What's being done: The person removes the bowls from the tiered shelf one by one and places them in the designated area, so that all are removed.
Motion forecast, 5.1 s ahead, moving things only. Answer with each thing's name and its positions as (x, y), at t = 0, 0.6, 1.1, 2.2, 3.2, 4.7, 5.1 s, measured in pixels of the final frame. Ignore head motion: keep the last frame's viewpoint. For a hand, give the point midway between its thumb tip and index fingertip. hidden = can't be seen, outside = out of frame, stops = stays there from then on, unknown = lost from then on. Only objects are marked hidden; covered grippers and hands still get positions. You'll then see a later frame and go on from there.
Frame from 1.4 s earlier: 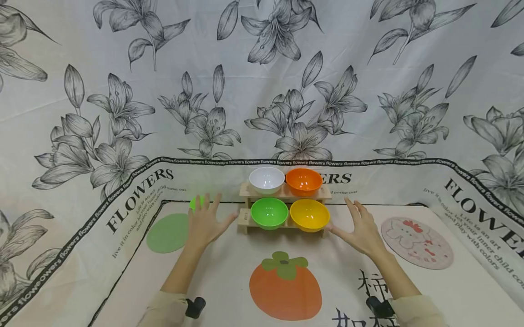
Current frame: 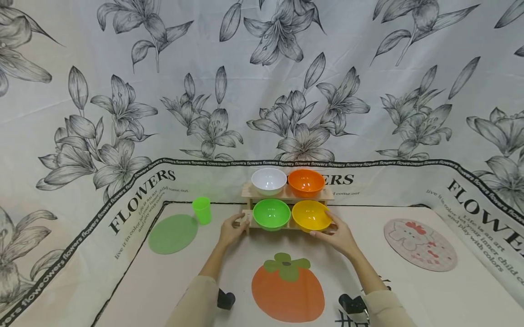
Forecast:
yellow bowl: (312, 216) (315, 223) (312, 243) (265, 266) (259, 267) stops
right hand: (326, 219) (330, 226) (328, 245) (282, 266) (281, 255) (287, 216) (289, 219)

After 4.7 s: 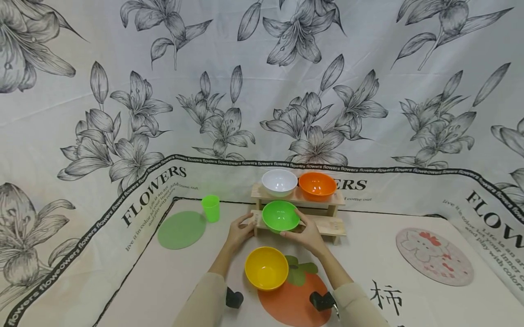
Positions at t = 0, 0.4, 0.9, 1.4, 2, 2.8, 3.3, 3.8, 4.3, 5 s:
green bowl: (281, 217) (283, 220) (291, 230) (300, 245) (308, 260) (311, 272) stops
right hand: (296, 219) (299, 222) (307, 232) (316, 246) (325, 262) (330, 272) (329, 273) (343, 237) (346, 204) (334, 188)

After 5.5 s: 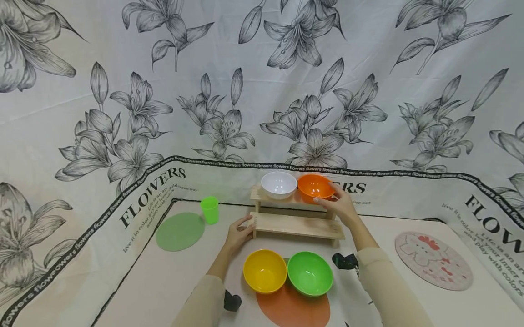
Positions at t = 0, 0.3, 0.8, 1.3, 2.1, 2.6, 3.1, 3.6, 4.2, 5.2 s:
orange bowl: (316, 189) (317, 188) (319, 193) (325, 205) (339, 232) (349, 247) (357, 260) (359, 269) (357, 273) (356, 276)
right hand: (330, 189) (332, 190) (335, 195) (341, 208) (356, 235) (365, 248) (373, 262) (376, 268) (372, 275) (371, 278)

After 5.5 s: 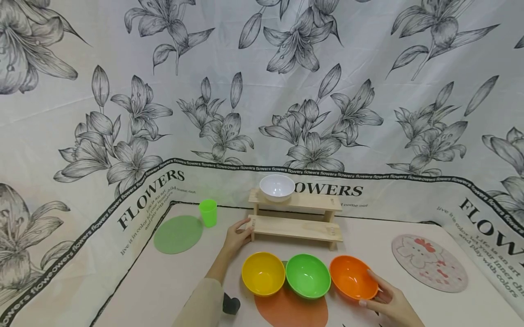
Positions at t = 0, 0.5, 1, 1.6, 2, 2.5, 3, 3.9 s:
white bowl: (277, 188) (277, 188) (277, 188) (277, 188) (277, 188) (277, 188) (276, 188) (286, 200)
right hand: (368, 281) (370, 261) (354, 230) (327, 202) (315, 195) (304, 192) (292, 191) (303, 203)

